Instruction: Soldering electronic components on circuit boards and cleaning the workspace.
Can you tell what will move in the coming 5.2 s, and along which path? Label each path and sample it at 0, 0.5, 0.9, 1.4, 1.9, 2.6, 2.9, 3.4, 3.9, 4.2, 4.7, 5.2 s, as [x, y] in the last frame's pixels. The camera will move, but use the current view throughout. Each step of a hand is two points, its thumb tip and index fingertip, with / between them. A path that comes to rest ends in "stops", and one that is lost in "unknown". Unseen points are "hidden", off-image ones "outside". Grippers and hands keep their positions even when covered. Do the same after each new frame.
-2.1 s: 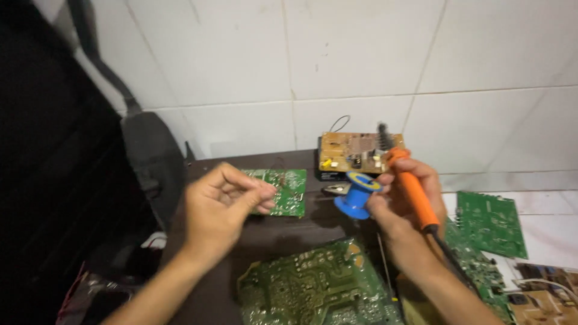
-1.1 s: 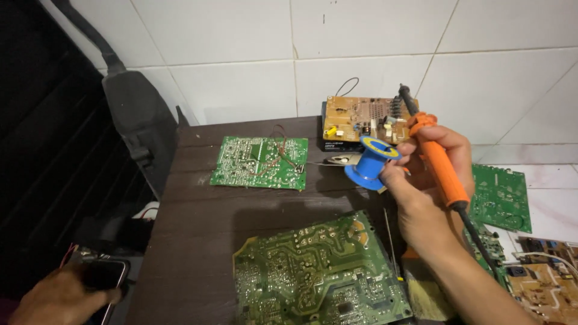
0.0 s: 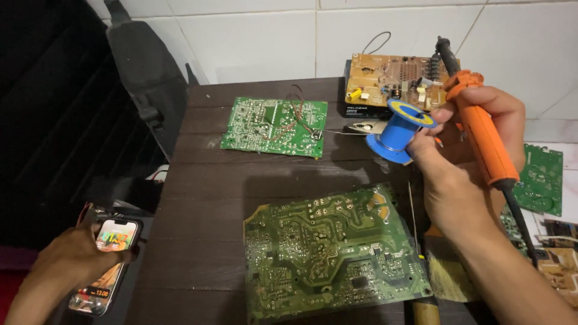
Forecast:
orange soldering iron: [476, 116] [463, 118] [469, 119] [457, 124] [460, 115] [476, 121] [468, 122] [465, 115] [542, 116] [521, 134] [496, 144] [488, 144]
blue solder wire spool: [400, 132] [387, 136] [399, 129] [386, 141] [336, 155] [317, 151] [313, 157] [286, 150] [284, 159] [284, 162] [294, 171] [297, 173]
left hand: [131, 254]/[111, 236] [282, 209]/[278, 158] [371, 183]/[342, 172] [355, 126]/[366, 124] [354, 137]/[354, 142] [326, 156]/[347, 150] [349, 158]/[338, 151] [330, 141]/[324, 147] [313, 166]/[313, 168] [308, 166]/[310, 173] [323, 174]/[318, 178] [325, 173]/[319, 180]
right hand: [414, 129]/[468, 96] [406, 137]/[451, 101] [413, 132]/[462, 101] [395, 142]/[447, 105] [388, 151]/[451, 100] [405, 139]/[470, 108] [403, 139]/[461, 108] [406, 145]/[459, 108] outside/[536, 101] [554, 103]/[525, 125] [502, 128]/[485, 154] [497, 128]/[478, 151]

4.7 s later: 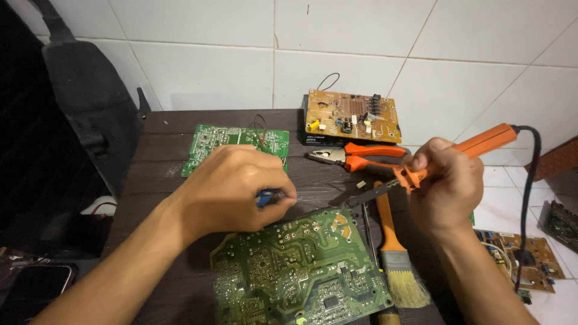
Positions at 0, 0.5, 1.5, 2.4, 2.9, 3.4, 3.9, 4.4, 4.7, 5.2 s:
blue solder wire spool: [266, 197] [268, 198] [271, 202] [274, 204] [276, 205] [277, 206] [281, 209] [281, 206] [283, 209] [285, 211]
left hand: [293, 198]/[288, 202] [294, 198]/[290, 205] [297, 198]/[293, 205] [301, 202]/[297, 208] [303, 201]/[298, 209] [303, 200]/[299, 211] [308, 204]/[302, 212] [306, 200]/[304, 209] [309, 205]/[304, 210] [311, 204]/[304, 214]

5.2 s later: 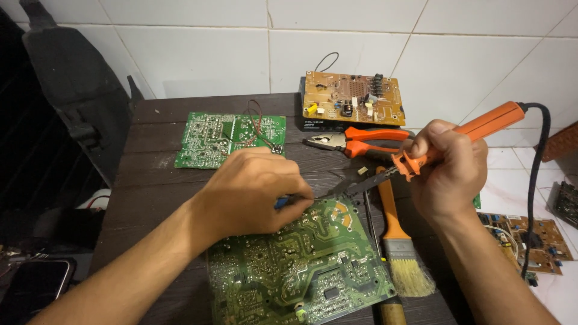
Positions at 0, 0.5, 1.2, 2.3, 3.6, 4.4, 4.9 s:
blue solder wire spool: [282, 201] [282, 201] [284, 203] [289, 204] [290, 204] [289, 203] [286, 190]
right hand: [435, 139]/[433, 166] [433, 138]/[433, 165] [433, 139]/[432, 165] [438, 138]/[423, 153] [437, 139]/[431, 161] stops

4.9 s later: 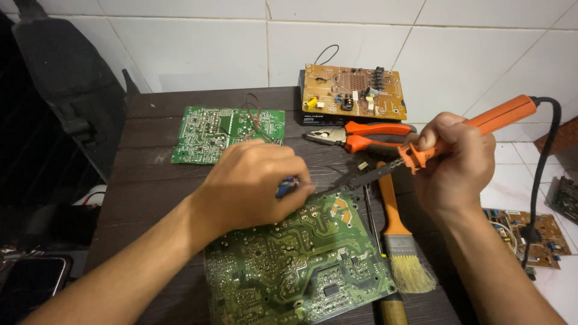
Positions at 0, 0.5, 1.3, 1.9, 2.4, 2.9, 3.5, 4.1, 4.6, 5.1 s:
blue solder wire spool: [285, 186] [279, 172] [283, 179] hidden hidden hidden hidden hidden hidden hidden
left hand: [311, 186]/[305, 190] [310, 171]/[311, 174] [313, 190]/[308, 166] [314, 169]/[308, 147] [307, 159]/[306, 136] [308, 159]/[305, 136] [309, 159]/[304, 136] stops

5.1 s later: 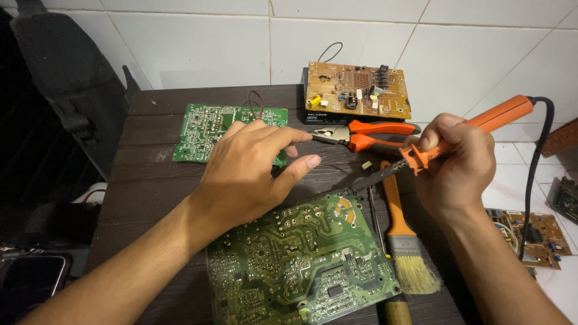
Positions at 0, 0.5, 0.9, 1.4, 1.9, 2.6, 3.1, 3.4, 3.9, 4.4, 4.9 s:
left hand: [314, 160]/[309, 139] [314, 160]/[309, 139] [314, 160]/[309, 139] [314, 160]/[309, 139] [314, 161]/[308, 140] [314, 160]/[309, 139] [296, 140]/[300, 124] [253, 121]/[264, 107] [267, 142]/[269, 128] [280, 143]/[275, 133] [289, 148]/[282, 137]
right hand: [444, 133]/[432, 152] [446, 132]/[431, 150] [445, 130]/[432, 151] [441, 131]/[423, 148] [439, 132]/[423, 148] [445, 130]/[430, 145] [451, 127]/[438, 145] [453, 126]/[437, 144] [454, 122]/[444, 139] [448, 127]/[438, 143] [443, 131]/[430, 149]

